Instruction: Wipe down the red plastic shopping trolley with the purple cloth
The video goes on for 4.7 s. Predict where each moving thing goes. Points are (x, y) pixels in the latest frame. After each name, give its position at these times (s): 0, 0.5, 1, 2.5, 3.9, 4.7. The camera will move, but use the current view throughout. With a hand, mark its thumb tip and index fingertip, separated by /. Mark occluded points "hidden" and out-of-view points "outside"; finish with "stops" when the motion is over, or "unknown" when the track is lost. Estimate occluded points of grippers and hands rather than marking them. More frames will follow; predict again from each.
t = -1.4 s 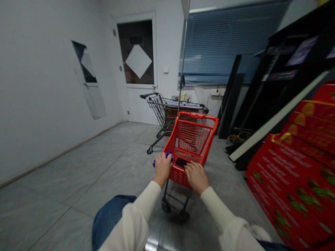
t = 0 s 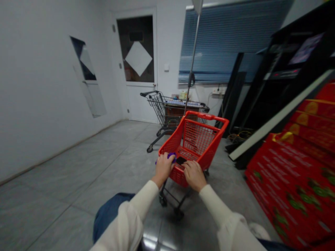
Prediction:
red plastic shopping trolley: (194, 150) (193, 147) (191, 145) (195, 147) (202, 152) (208, 156)
left hand: (172, 162)/(173, 156) (164, 161)/(160, 155) (163, 160)/(160, 157) (167, 162)/(164, 159) (166, 164)/(162, 159) (173, 162)/(170, 157)
right hand: (184, 168)/(180, 166) (181, 168)/(176, 164) (184, 171)/(178, 163) (174, 165)/(174, 159) (177, 157)/(172, 152) (179, 160)/(172, 154)

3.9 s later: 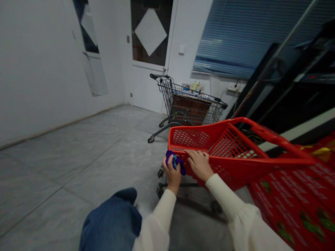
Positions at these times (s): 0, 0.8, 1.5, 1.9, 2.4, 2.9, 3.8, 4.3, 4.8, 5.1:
red plastic shopping trolley: (225, 157) (234, 164) (237, 160) (236, 164) (230, 167) (227, 166) (216, 158) stops
purple cloth: (175, 161) (179, 157) (193, 155) (183, 160) (181, 156) (185, 154) (189, 156) (187, 155) (179, 151) (197, 166)
left hand: (175, 162)/(170, 156) (184, 162)/(182, 156) (192, 157)/(196, 146) (182, 160)/(178, 152) (181, 154)/(178, 150) (187, 156)/(184, 150) (190, 158)/(188, 152) (189, 158)/(186, 152) (183, 155)/(179, 150) (195, 167)/(196, 162)
right hand: (191, 157)/(185, 150) (193, 162)/(185, 153) (212, 163)/(207, 155) (207, 163)/(202, 151) (193, 158)/(194, 148) (196, 158)/(195, 148) (209, 155)/(210, 151) stops

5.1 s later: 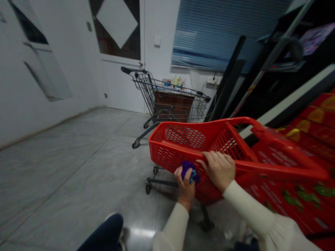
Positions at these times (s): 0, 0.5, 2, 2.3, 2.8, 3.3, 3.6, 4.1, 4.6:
red plastic shopping trolley: (209, 159) (209, 158) (207, 151) (207, 152) (209, 153) (214, 161) (214, 165) (219, 167) (218, 167)
purple cloth: (190, 172) (194, 174) (192, 177) (175, 161) (190, 157) (181, 153) (154, 151) (165, 162) (178, 167)
left hand: (188, 173)/(188, 167) (196, 178)/(196, 171) (191, 176)/(187, 170) (179, 165)/(174, 160) (191, 161)/(188, 154) (183, 151)/(183, 143) (156, 146)/(155, 139) (169, 154)/(166, 148) (185, 154)/(175, 150)
right hand: (200, 158)/(203, 154) (195, 155)/(200, 152) (215, 154)/(215, 150) (216, 154)/(216, 151) (218, 158)/(216, 154) (220, 165)/(221, 161) (221, 169)/(221, 166) (220, 168)/(227, 168) (203, 161)/(204, 167)

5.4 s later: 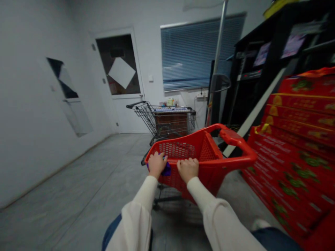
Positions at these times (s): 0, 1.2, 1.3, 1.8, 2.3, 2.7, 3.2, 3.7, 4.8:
red plastic shopping trolley: (196, 160) (198, 165) (198, 165) (198, 165) (197, 163) (193, 164) (183, 162) (186, 163) (187, 163)
purple cloth: (164, 168) (152, 167) (153, 166) (167, 167) (173, 166) (168, 165) (170, 164) (158, 165) (168, 165)
left hand: (166, 156)/(162, 156) (156, 156)/(153, 155) (156, 156)/(153, 155) (169, 157)/(166, 156) (172, 157)/(169, 156) (171, 156)/(168, 155) (171, 154)/(168, 154) (161, 155)/(158, 154) (171, 156)/(168, 155)
right hand: (179, 160)/(182, 165) (180, 161)/(183, 166) (180, 161)/(183, 166) (181, 160)/(184, 165) (180, 160)/(183, 165) (190, 160)/(195, 163) (182, 157)/(186, 161) (185, 158)/(189, 163) (186, 158)/(189, 163)

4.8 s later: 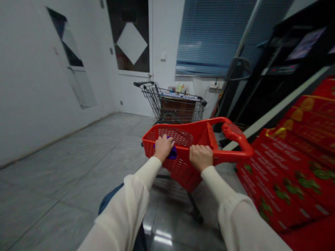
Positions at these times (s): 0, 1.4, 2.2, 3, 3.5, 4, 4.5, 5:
red plastic shopping trolley: (191, 152) (190, 151) (190, 150) (190, 150) (191, 152) (190, 149) (185, 146) (185, 146)
purple cloth: (171, 151) (192, 151) (179, 148) (178, 150) (180, 151) (186, 149) (181, 147) (194, 150)
left hand: (175, 142)/(172, 141) (194, 142)/(190, 142) (183, 140)/(180, 140) (182, 140)/(178, 139) (184, 141)/(180, 141) (190, 140)/(186, 139) (186, 137)/(184, 136) (199, 139)/(195, 138)
right hand: (191, 147)/(193, 152) (212, 145)/(216, 151) (210, 145)/(213, 151) (211, 145)/(214, 151) (213, 146)/(216, 152) (209, 145)/(211, 151) (199, 146)/(199, 146) (221, 145)/(215, 147)

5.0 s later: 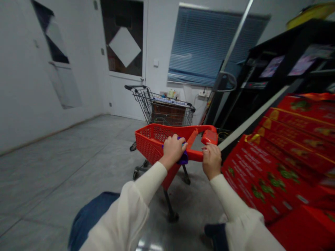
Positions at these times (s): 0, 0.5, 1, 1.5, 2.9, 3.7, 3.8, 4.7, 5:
red plastic shopping trolley: (173, 151) (173, 149) (174, 148) (175, 149) (177, 148) (175, 147) (175, 147) (180, 149) (179, 148)
purple cloth: (182, 155) (170, 149) (167, 147) (167, 147) (161, 145) (152, 143) (154, 145) (165, 147) (163, 144)
left hand: (186, 144)/(182, 143) (175, 140)/(172, 140) (173, 139)/(170, 137) (174, 140)/(172, 138) (167, 137)/(164, 136) (159, 132)/(155, 131) (162, 133)/(158, 132) (171, 136)/(167, 134) (168, 134)/(164, 133)
right hand: (206, 150)/(201, 152) (197, 151)/(192, 151) (191, 149)/(187, 151) (192, 150)/(188, 151) (195, 140)/(192, 137) (186, 138)/(182, 136) (184, 138)/(182, 136) stops

